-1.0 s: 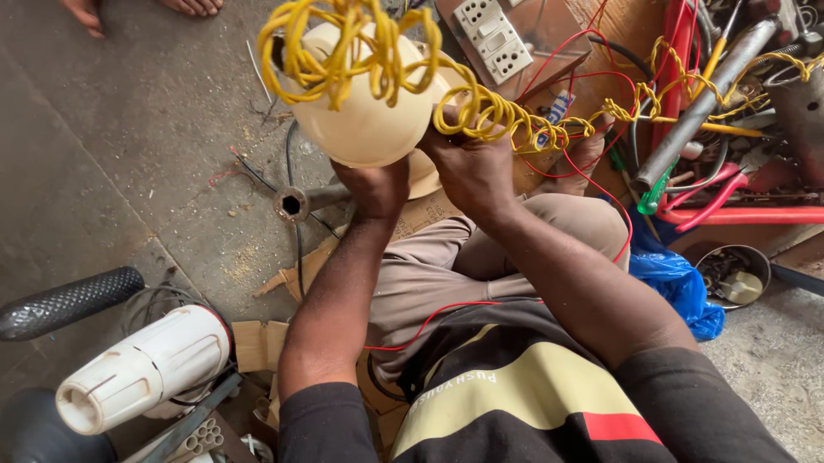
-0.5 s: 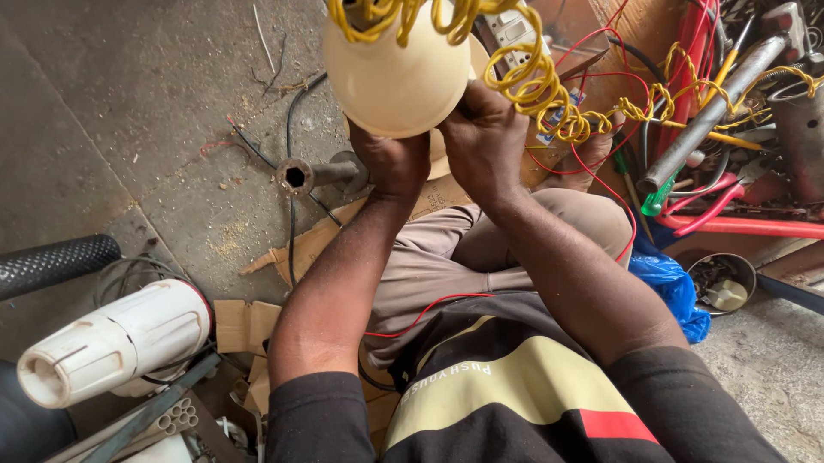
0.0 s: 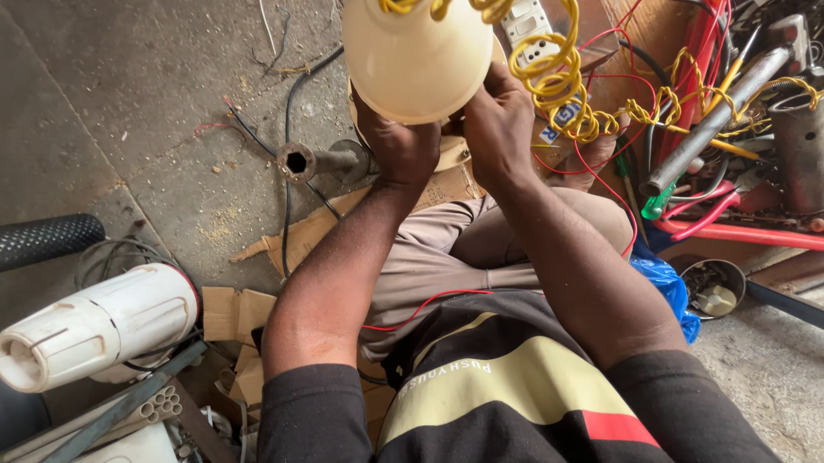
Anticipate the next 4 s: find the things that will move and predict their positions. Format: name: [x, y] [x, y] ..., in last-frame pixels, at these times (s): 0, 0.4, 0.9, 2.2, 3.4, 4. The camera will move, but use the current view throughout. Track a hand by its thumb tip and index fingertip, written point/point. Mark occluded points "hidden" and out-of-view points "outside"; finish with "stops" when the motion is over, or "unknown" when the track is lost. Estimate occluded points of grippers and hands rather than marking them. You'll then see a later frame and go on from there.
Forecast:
cream fan canopy and rod assembly with coiled yellow wire: [417, 59] [419, 59] [396, 72] stops
left hand: [431, 86]/[391, 60] [428, 87]/[385, 62] [426, 96]/[388, 68] [430, 90]/[403, 64] stops
right hand: [462, 69]/[452, 75] [470, 59]/[455, 60] [441, 96]/[449, 81] [442, 83]/[436, 55] [440, 88]/[428, 64] [435, 88]/[424, 55]

